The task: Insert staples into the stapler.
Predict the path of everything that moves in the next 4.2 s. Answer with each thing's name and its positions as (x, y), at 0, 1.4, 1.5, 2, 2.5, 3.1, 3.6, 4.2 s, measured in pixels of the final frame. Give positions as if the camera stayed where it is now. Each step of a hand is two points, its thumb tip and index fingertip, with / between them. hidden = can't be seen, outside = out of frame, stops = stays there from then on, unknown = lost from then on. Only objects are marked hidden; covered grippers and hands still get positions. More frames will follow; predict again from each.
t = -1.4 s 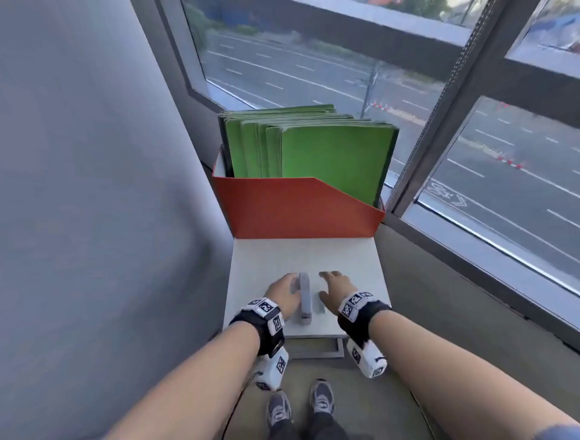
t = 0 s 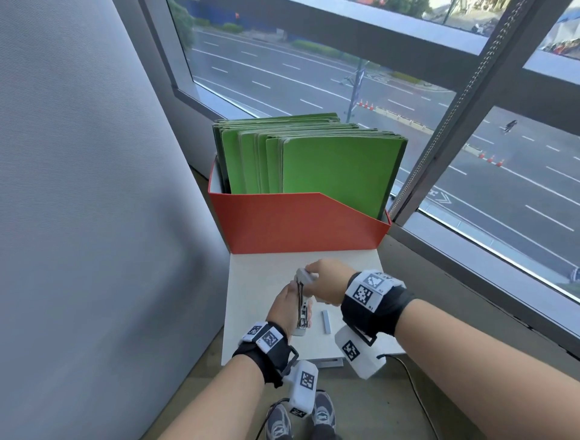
light grey stapler: (302, 301) (295, 291) (296, 293) (302, 291) (305, 291) (306, 288) stops
silver strip of staples: (326, 321) (326, 321) (325, 318) (314, 277) (310, 283) (309, 281) (305, 291) hidden
left hand: (295, 280)/(309, 292) (290, 278)/(300, 283) (292, 280)/(301, 284) (302, 280)/(308, 283) (305, 279)/(312, 283) (306, 277)/(312, 281) (302, 277)/(310, 279) (301, 275)/(307, 278)
right hand: (304, 281)/(311, 283) (327, 326)/(323, 305) (327, 328)/(323, 310) (314, 283)/(318, 271) (311, 289)/(312, 278) (312, 285)/(311, 276) (310, 290)/(307, 284) (309, 316)/(304, 313)

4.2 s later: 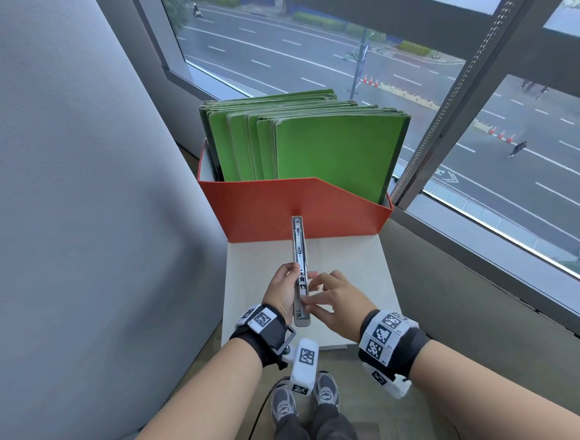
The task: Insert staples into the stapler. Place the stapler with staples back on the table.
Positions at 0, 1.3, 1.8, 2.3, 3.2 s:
light grey stapler: (300, 276) (309, 282) (310, 270) (311, 272) (259, 262)
left hand: (299, 264)/(305, 267) (308, 243)/(323, 257) (313, 250)/(314, 248) (315, 251)/(317, 253) (257, 255)/(264, 258)
right hand: (307, 306)/(302, 303) (311, 293)/(306, 282) (314, 285)/(312, 286) (313, 286)/(312, 286) (257, 274)/(260, 278)

